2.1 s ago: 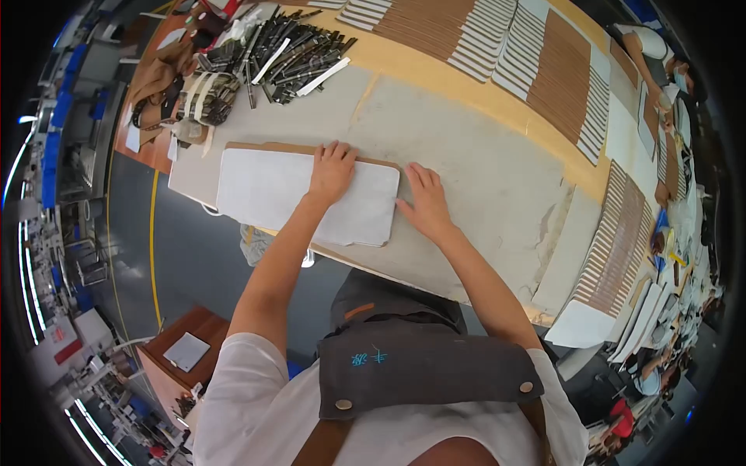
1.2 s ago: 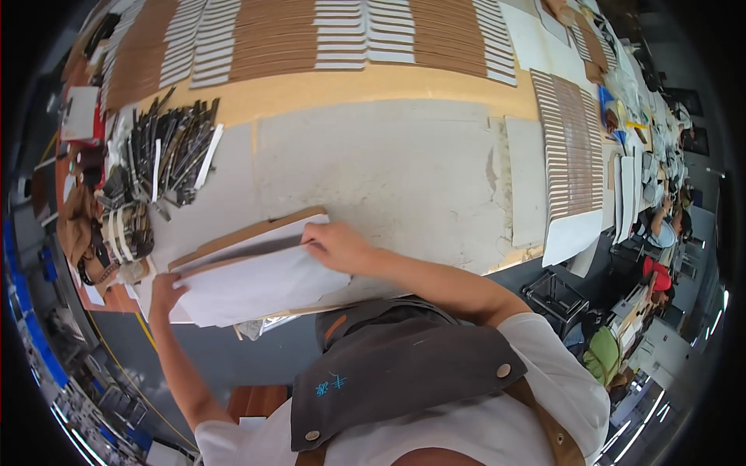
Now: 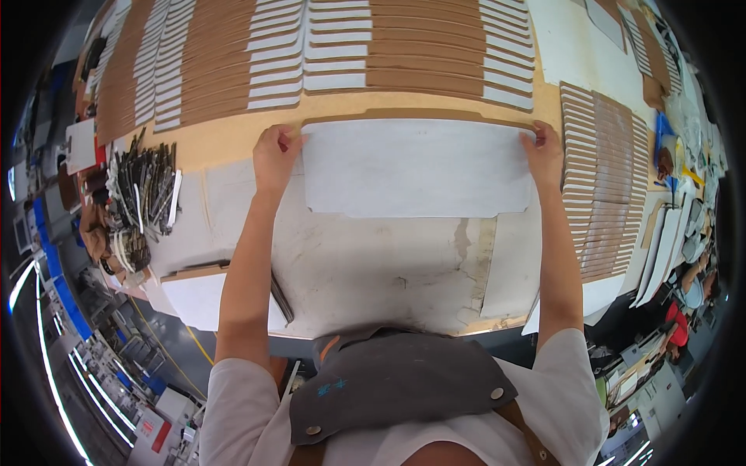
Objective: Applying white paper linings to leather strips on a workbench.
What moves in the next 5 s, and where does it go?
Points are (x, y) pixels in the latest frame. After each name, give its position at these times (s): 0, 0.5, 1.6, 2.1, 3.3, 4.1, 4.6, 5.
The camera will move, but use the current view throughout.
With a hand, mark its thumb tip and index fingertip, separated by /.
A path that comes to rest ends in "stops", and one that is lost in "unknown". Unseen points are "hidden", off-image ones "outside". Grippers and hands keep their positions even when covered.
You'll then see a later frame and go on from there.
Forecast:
brown leather panel with white paper lining: (420, 164) (424, 109) stops
brown leather panel with white paper lining: (210, 298) (210, 298) (211, 311) (208, 311) (417, 208) (424, 176) stops
left hand: (302, 138)/(291, 138) (238, 266)/(236, 252) (225, 264)/(227, 254) (229, 264)/(224, 265) (316, 176)/(319, 161) (322, 145)/(307, 158) (314, 142)/(290, 156) (318, 142)/(298, 158)
right hand: (527, 133)/(534, 126) (369, 221)/(362, 207) (273, 258)/(279, 257) (268, 264)/(261, 256) (532, 166)/(535, 165) (528, 156)/(531, 158) stops

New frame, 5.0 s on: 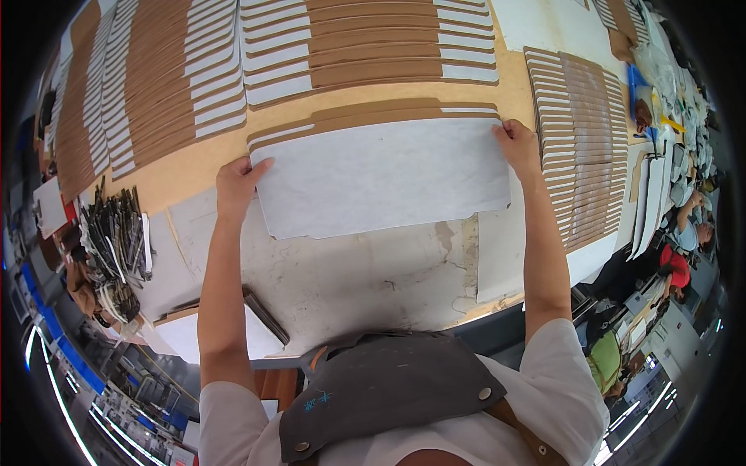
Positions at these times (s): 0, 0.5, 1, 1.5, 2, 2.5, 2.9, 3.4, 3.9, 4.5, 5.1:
brown leather panel with white paper lining: (189, 333) (189, 333) (189, 333) (189, 333) (189, 333) (204, 357) (294, 299) (379, 183) stops
left hand: (270, 159)/(254, 181) (271, 158)/(253, 180) (267, 158)/(247, 180) (218, 223)/(212, 222) (224, 305)/(217, 293) (199, 323)/(188, 311) (214, 289)/(208, 282) (277, 161)/(274, 153) (275, 179)/(270, 183) (273, 176)/(258, 192) (271, 176)/(252, 197)
right hand: (494, 128)/(500, 131) (495, 126)/(501, 130) (490, 127)/(498, 130) (502, 133)/(500, 118) (263, 295)/(246, 286) (252, 325)/(252, 319) (417, 216)/(416, 209) (489, 133)/(488, 131) (489, 138)/(491, 138) (494, 141)/(505, 149) (490, 138)/(500, 145)

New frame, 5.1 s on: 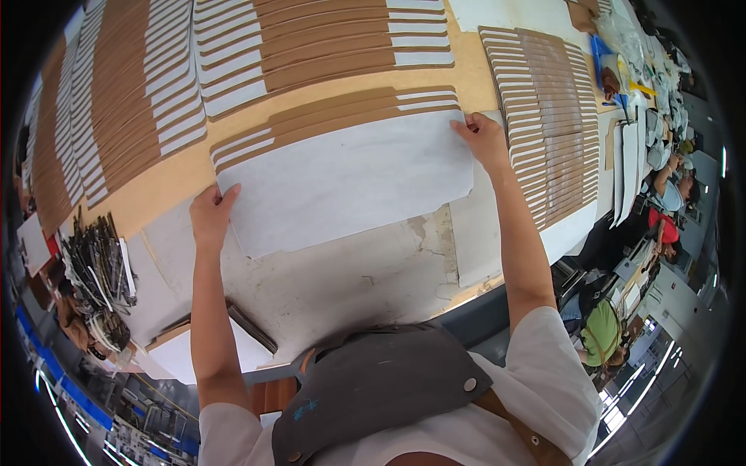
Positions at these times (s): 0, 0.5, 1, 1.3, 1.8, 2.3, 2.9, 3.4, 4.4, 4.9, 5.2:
brown leather panel with white paper lining: (347, 181) (353, 173) (332, 179) (332, 179) (332, 179) (332, 179) hidden hidden hidden hidden hidden
brown leather panel with white paper lining: (184, 353) (184, 353) (184, 353) (184, 353) (200, 369) (236, 346) (345, 198) (349, 191) (352, 193) (347, 194) (353, 190)
left hand: (238, 186)/(223, 209) (220, 205)/(209, 211) (221, 315)/(211, 304) (220, 313)/(211, 302) (210, 320)/(204, 316) (183, 345)/(178, 340) (250, 189)/(242, 177) (243, 186)/(236, 196) (242, 186)/(231, 206) (235, 187)/(228, 204) (242, 189)/(236, 200)
right hand: (454, 123)/(465, 128) (468, 123)/(472, 111) (281, 263)/(262, 253) (239, 307)/(223, 296) (238, 309)/(233, 305) (322, 272)/(324, 258) (449, 130)/(449, 126) (454, 127)/(459, 128) (461, 125)/(469, 129) (453, 125)/(463, 126) (461, 125)/(471, 126)

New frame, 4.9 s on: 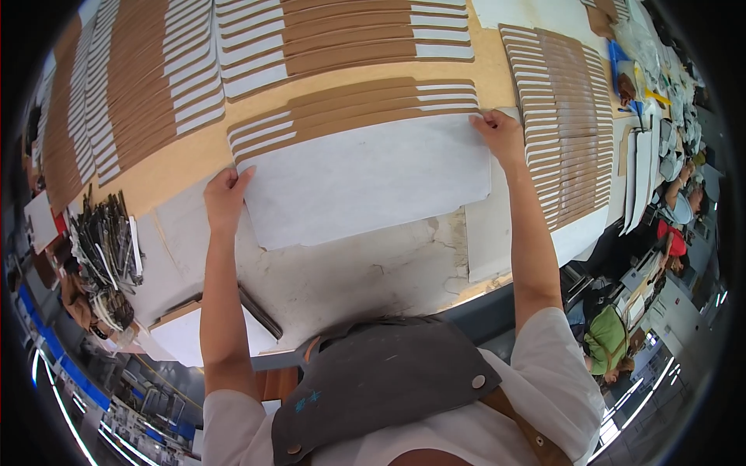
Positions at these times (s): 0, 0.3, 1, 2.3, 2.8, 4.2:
brown leather panel with white paper lining: (365, 181) (371, 177) (380, 154) (356, 156) hidden hidden
brown leather panel with white paper lining: (189, 334) (189, 334) (189, 334) (306, 278) (374, 187) (372, 186)
left hand: (251, 169)/(243, 185) (258, 171)/(251, 181) (215, 232)/(211, 233) (211, 284)/(206, 281) (262, 175)/(256, 182) (257, 175)/(253, 185)
right hand: (472, 120)/(481, 122) (480, 120)/(489, 122) (483, 120)/(488, 106) (416, 203)/(411, 200) (480, 132)/(476, 132) (482, 128)/(488, 132)

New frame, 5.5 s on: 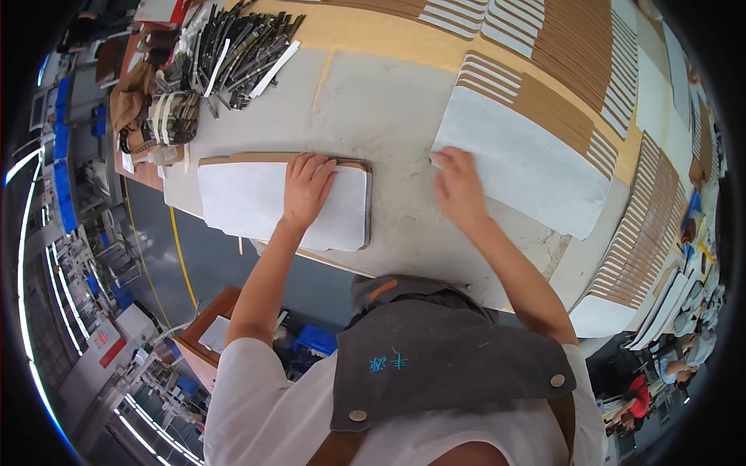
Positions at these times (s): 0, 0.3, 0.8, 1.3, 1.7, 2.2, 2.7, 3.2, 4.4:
brown leather panel with white paper lining: (277, 203) (278, 205) (263, 207) (289, 213) (468, 203) (545, 174) (547, 172) (546, 171) (549, 159)
left hand: (332, 175)/(332, 162) (332, 175)/(327, 169) (327, 180)/(324, 176) (225, 194)/(220, 186) (354, 162)/(353, 151) (440, 111)/(428, 110) (439, 114)/(421, 121) (444, 111)/(424, 119) (388, 110)/(385, 103)
right hand: (439, 178)/(436, 157) (346, 185)/(345, 168) (349, 181)/(335, 169) (356, 186)/(355, 182) (557, 200)/(553, 199) (594, 189)/(592, 191) (595, 196)/(592, 202) (594, 196)/(593, 202) (594, 198)/(596, 190)

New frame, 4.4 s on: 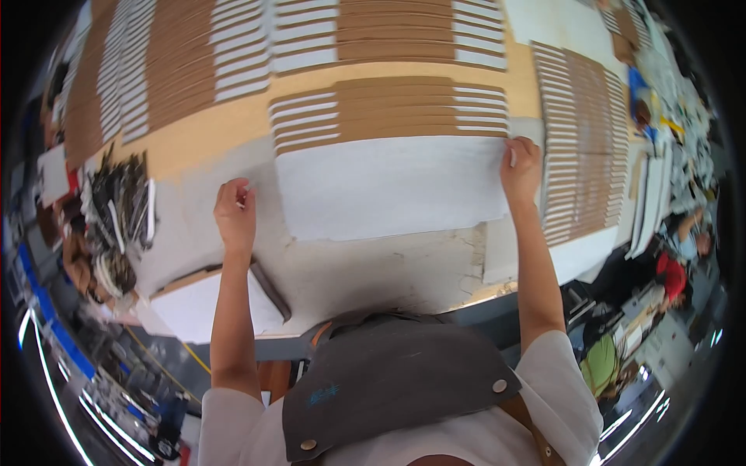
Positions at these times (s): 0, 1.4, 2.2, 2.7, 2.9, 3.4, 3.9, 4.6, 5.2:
brown leather panel with white paper lining: (200, 306) (355, 241) (405, 194) (403, 195) (403, 195) (402, 195) stops
left hand: (251, 189)/(245, 184) (261, 226)/(259, 209) (304, 168)/(292, 182) (293, 167)/(278, 187) (294, 167)/(279, 187) (293, 171)/(285, 186) (298, 175)/(289, 188) (297, 176)/(286, 189) (345, 184)/(332, 146)
right hand: (511, 151)/(509, 141) (485, 188)/(482, 187) (508, 159)/(508, 159) (507, 154)/(514, 159) (508, 155)/(514, 159) (514, 156)/(519, 159) (518, 154)/(520, 158) (515, 154)/(518, 159) (437, 163)/(440, 133)

